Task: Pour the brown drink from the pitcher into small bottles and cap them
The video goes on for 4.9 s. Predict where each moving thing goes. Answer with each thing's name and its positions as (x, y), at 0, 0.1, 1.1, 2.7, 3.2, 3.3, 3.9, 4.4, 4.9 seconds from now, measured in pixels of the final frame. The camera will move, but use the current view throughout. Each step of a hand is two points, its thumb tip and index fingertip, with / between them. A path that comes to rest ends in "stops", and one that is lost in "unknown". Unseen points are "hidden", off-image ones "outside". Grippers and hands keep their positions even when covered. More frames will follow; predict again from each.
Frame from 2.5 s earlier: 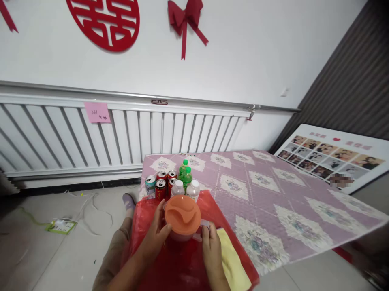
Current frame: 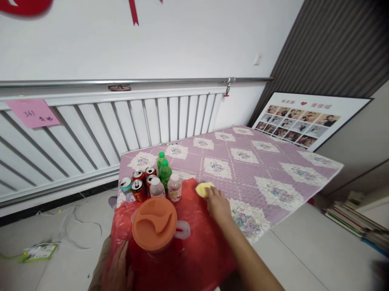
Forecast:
yellow cloth: (207, 192) (196, 203) (242, 245) hidden outside outside (97, 224) (121, 217) (110, 243)
right hand: (210, 198)/(206, 190) (201, 209)/(195, 200) (246, 264)/(240, 247) unknown

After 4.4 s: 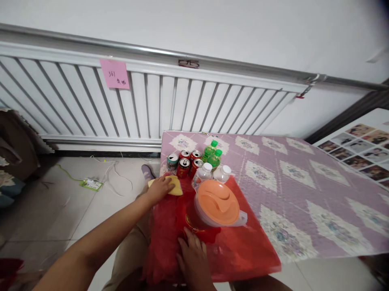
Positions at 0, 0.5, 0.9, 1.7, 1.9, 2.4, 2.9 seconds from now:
yellow cloth: (168, 187) (161, 203) (141, 211) (131, 244) (172, 268) (237, 290) (263, 289)
left hand: (169, 189)/(174, 186) (159, 206)/(167, 200) (138, 217)/(149, 211) (128, 242)/(137, 226) (176, 270)/(180, 244) outside/(232, 252) outside/(263, 256)
right hand: (181, 253)/(177, 239) (182, 254)/(176, 240) (183, 251)/(177, 234) (190, 254)/(188, 233) (195, 282)/(196, 239) (254, 287)/(240, 261) outside/(258, 279)

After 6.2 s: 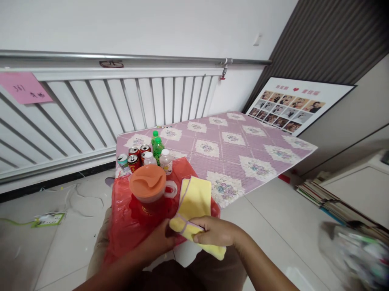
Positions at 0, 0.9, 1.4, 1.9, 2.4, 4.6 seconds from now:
yellow cloth: (196, 214) (196, 207) (198, 203) (198, 199) (199, 195) (183, 200)
left hand: (182, 240)/(181, 225) (183, 223)/(183, 210) (192, 230)/(196, 220) (190, 206)/(191, 207) (195, 225)/(195, 220) (178, 243)/(184, 242)
right hand: (196, 242)/(192, 240) (196, 246)/(188, 221) (198, 226)/(195, 218) (198, 228)/(193, 216) (201, 201)/(199, 203) (187, 205)/(189, 195)

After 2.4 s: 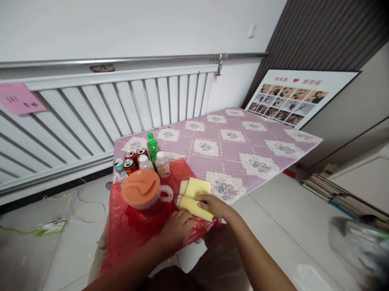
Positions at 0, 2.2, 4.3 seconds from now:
yellow cloth: (196, 199) (184, 204) (169, 210)
left hand: (193, 230)/(194, 225) (175, 252)/(181, 250) unknown
right hand: (199, 204)/(197, 205) (185, 208)/(187, 198) (158, 172)/(161, 175)

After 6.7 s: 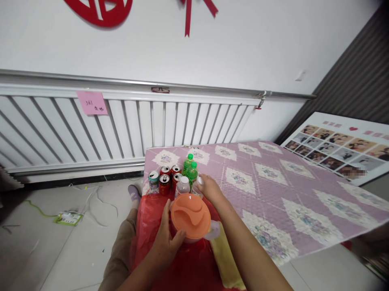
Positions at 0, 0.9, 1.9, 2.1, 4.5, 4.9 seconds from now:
pitcher with orange lid: (190, 221) (190, 221) (190, 221) (190, 221) (222, 224) (233, 238)
small clear plastic bottle: (198, 187) (148, 235) (140, 249) (138, 247) (166, 228) (180, 227)
white bottle cap: (201, 179) (178, 243) (235, 232) (224, 242) (203, 270) (203, 270)
left hand: (181, 227)/(167, 201) (153, 241)/(153, 220) (148, 254)/(136, 229) (146, 252)/(135, 229) (170, 239)/(163, 213) (183, 239)/(178, 213)
right hand: (199, 183)/(198, 177) (169, 251)/(172, 224) (229, 230)/(234, 222) (219, 241)/(220, 232) (259, 227)/(267, 250) (270, 238)/(281, 263)

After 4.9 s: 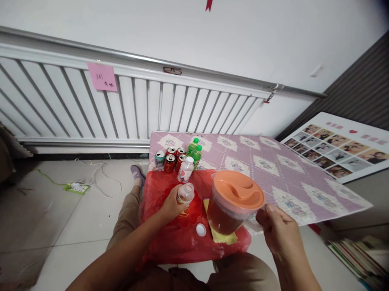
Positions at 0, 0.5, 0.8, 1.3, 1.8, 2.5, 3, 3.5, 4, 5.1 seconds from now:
pitcher with orange lid: (233, 202) (227, 205) (224, 203) (219, 199) (215, 198) stops
right hand: (264, 202)/(269, 220) (255, 203)/(261, 220) (251, 201)/(257, 216) (245, 194)/(254, 209) (240, 190)/(250, 206) (235, 189)/(245, 203) (233, 189)/(243, 201) stops

